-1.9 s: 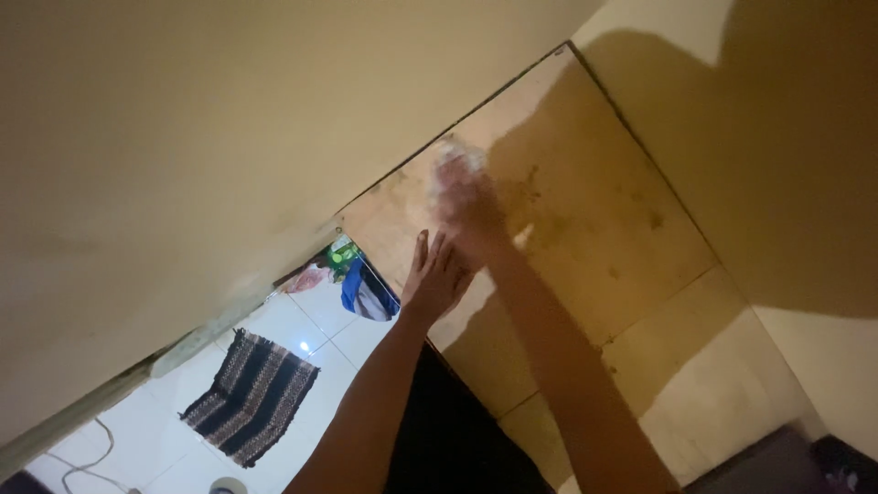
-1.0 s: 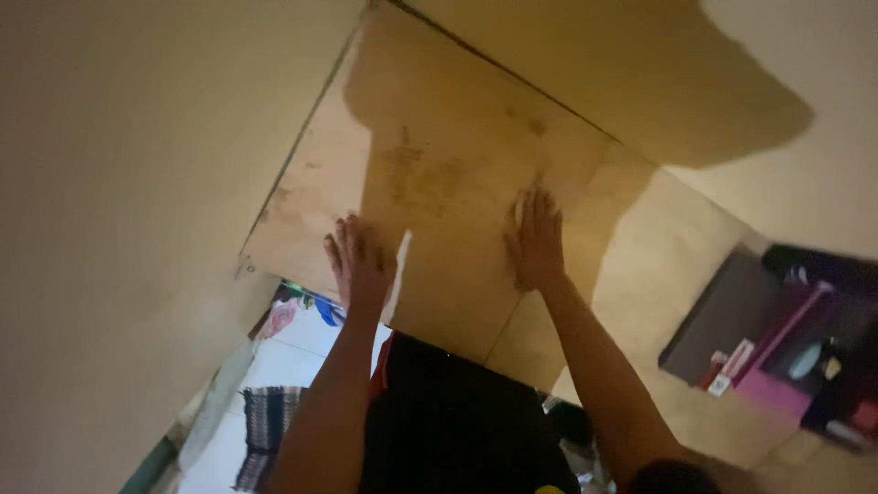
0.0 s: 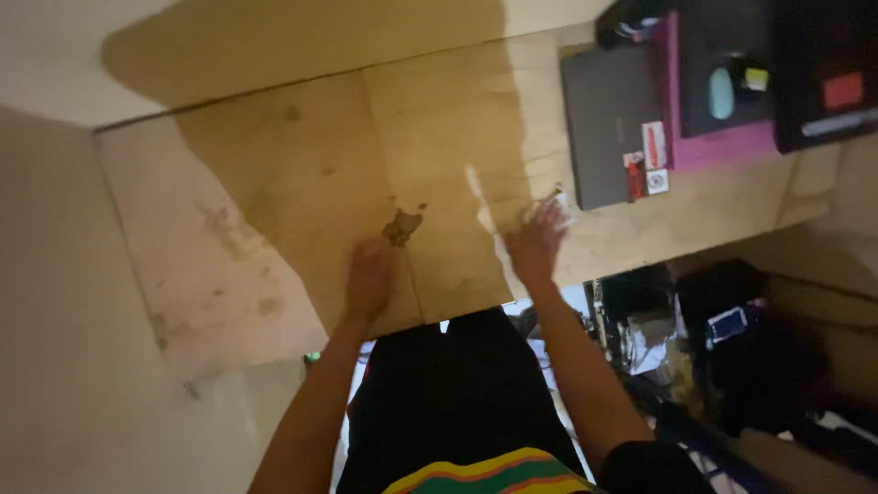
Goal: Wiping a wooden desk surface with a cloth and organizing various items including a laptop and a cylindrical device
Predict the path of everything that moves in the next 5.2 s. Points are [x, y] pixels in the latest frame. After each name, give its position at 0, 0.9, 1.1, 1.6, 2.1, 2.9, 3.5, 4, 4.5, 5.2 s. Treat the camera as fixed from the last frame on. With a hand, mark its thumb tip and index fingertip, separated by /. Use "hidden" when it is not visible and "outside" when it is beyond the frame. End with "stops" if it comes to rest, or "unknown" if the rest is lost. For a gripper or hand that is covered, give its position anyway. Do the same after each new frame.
small white cloth: [551, 210] [516, 249] [537, 245] [596, 225] [673, 215] [715, 199] [537, 241] [516, 144] [473, 103] [473, 103]
left hand: [389, 252]/[390, 247] [500, 250]/[498, 227] [491, 257]/[491, 224] [482, 263]/[486, 229] [488, 252]/[484, 224] [529, 279]/[544, 232] [508, 270]/[516, 240] [422, 208]/[414, 170] [407, 189]/[385, 158] [501, 176]/[485, 134]
right hand: [509, 230]/[532, 207] [520, 254]/[517, 234] [522, 261]/[518, 245] [566, 241]/[593, 221] [651, 234]/[668, 211] [682, 215]/[711, 192] [544, 265]/[539, 245] [501, 178]/[512, 138] [516, 91]/[526, 69] [636, 20]/[690, 3]

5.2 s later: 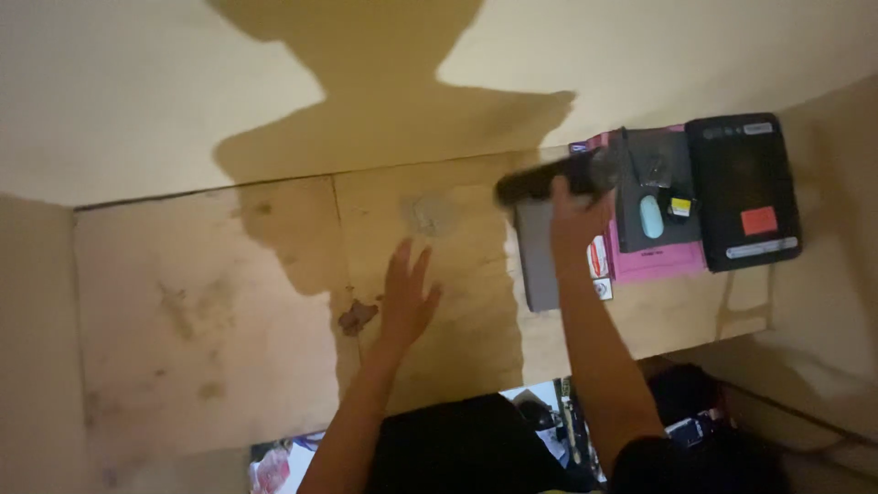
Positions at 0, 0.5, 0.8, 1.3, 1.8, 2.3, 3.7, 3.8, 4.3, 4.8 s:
small white cloth: [429, 214] [424, 219] [446, 267] [395, 332] [413, 333] [381, 349] [392, 335] [381, 352] [399, 340] [407, 387]
black cylindrical thermos bottle: [556, 178] [376, 337] [351, 372] [360, 377] [354, 388] [326, 392] [341, 353] [299, 349] [303, 412] [310, 423]
left hand: [440, 285]/[426, 249] [401, 332]/[374, 301] [327, 370]/[331, 327] [346, 382]/[318, 328] [356, 394]/[320, 338] [309, 378]/[308, 324] [355, 357]/[339, 330] [310, 341]/[283, 313] [277, 387]/[265, 340] [235, 375]/[301, 370]
right hand: [552, 170]/[595, 162] [433, 253]/[434, 218] [456, 295]/[459, 297] [402, 410]/[401, 362] [389, 446]/[405, 376] outside/[362, 447] [399, 399]/[402, 351] [385, 426]/[382, 372] [414, 370]/[394, 340] [408, 446]/[426, 460]

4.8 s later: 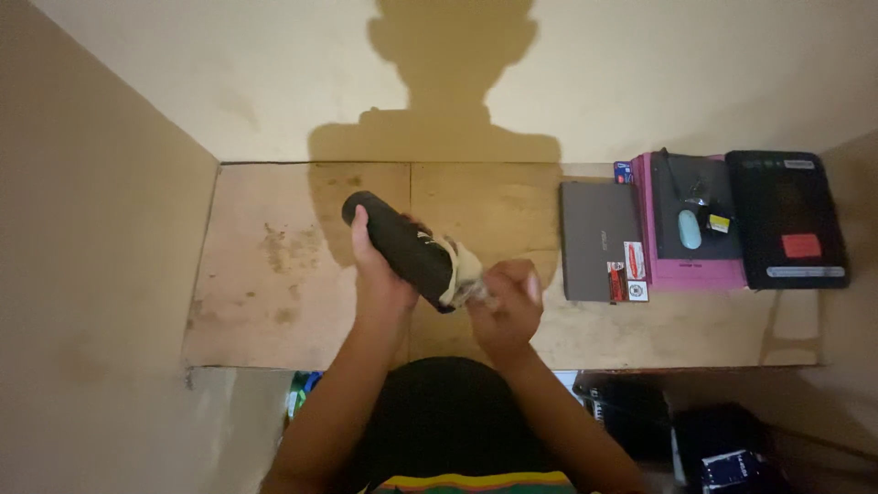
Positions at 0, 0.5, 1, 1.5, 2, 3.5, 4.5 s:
black cylindrical thermos bottle: [401, 251] [403, 254] [442, 275] [424, 260] [443, 247] [443, 271] [447, 271]
left hand: [361, 203]/[400, 216] [363, 204]/[405, 218] [443, 240]/[450, 236] [440, 253]/[415, 229] [477, 270]/[432, 210] [472, 298]/[463, 239] [476, 300]/[464, 243]
right hand: [466, 282]/[479, 289] [474, 289]/[470, 284] [464, 258]/[471, 240] [466, 273]/[461, 264] [471, 285]/[464, 262] [474, 280]/[476, 276] [483, 268]/[482, 277]

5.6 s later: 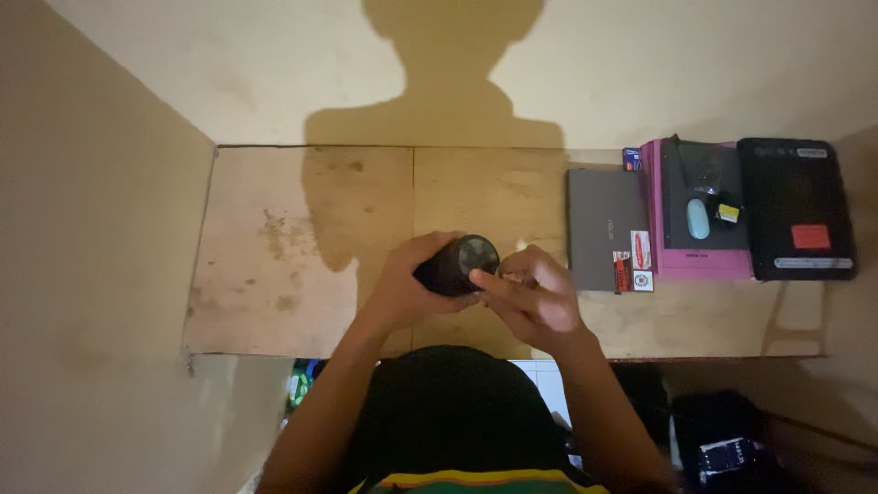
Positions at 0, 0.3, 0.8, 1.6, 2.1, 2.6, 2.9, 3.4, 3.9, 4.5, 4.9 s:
small white cloth: hidden hidden [536, 319] [481, 289] [496, 271] [491, 270] [494, 260] hidden hidden hidden hidden
black cylindrical thermos bottle: [457, 266] [462, 282] [460, 283] [442, 253] [450, 257] [434, 231] [456, 229] [537, 249] [628, 167] [637, 135] [639, 137]
left hand: [478, 301]/[467, 239] [489, 313]/[475, 253] [478, 313]/[466, 249] [479, 290]/[453, 221] [474, 262]/[468, 218] [463, 223]/[414, 207] [478, 241]/[437, 204] [536, 270]/[541, 221] [504, 243]/[491, 213] [478, 274]/[481, 268] [476, 281]/[481, 273]
right hand: [485, 287]/[474, 273] [489, 308]/[478, 300] [503, 310]/[499, 312] [477, 296]/[485, 249] [498, 282]/[498, 248] [473, 278]/[487, 247] [496, 258]/[494, 255] [526, 271]/[564, 231] [608, 167]/[655, 165] [627, 141]/[652, 130] [630, 140]/[659, 131]

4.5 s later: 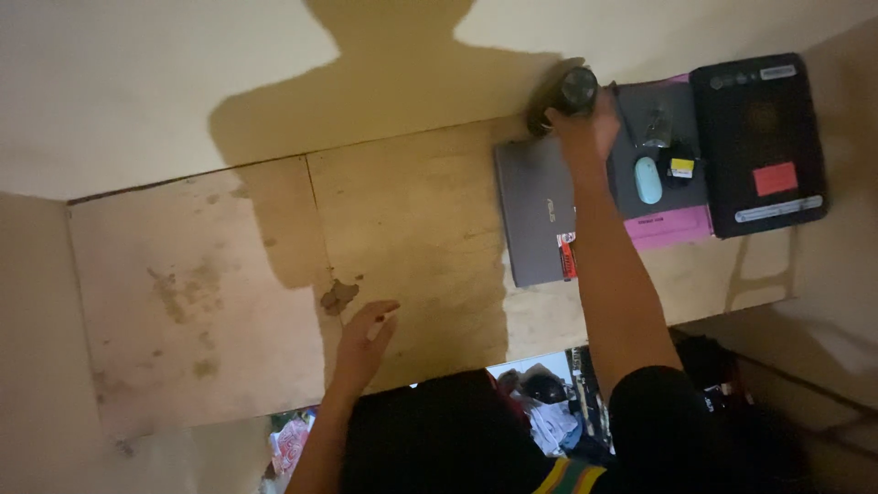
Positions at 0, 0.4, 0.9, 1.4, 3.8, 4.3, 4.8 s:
small white cloth: hidden hidden hidden [503, 303] [656, 260] [689, 265] [677, 255]
left hand: [393, 318]/[397, 307] [393, 326]/[398, 313] [420, 336]/[425, 321] [419, 360]/[425, 343] [560, 310]/[586, 300] [574, 312]/[586, 302] [582, 312]/[588, 303]
right hand: [549, 111]/[579, 91] [556, 105]/[591, 86] [490, 257]/[492, 252] [487, 326]/[504, 308] [660, 280]/[650, 269] [682, 285]/[691, 283] [659, 283]/[668, 286]

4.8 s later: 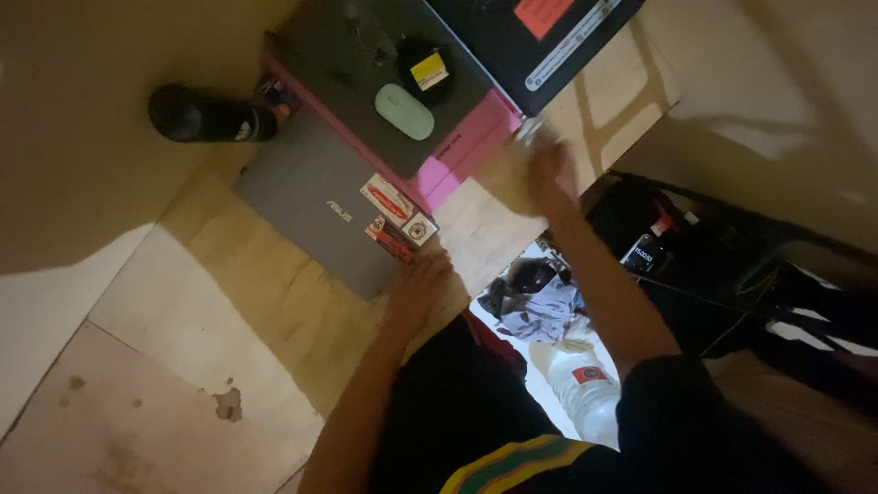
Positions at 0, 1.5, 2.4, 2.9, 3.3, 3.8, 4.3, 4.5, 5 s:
small white cloth: [531, 132] [579, 142] [288, 330] [245, 430] [174, 383] outside outside outside outside
left hand: [445, 281]/[449, 265] [320, 315]/[314, 302] [217, 420]/[190, 415] [185, 446]/[153, 444] [139, 479]/[112, 475] [140, 480]/[115, 476] [142, 481]/[121, 474] [143, 480]/[122, 473] [163, 463]/[130, 465]
right hand: [528, 176]/[538, 173] [577, 171]/[588, 174] [301, 332]/[289, 316] [253, 431]/[237, 420] [195, 374]/[164, 368] [163, 493]/outside outside/[162, 490] outside [139, 475]/[118, 462]

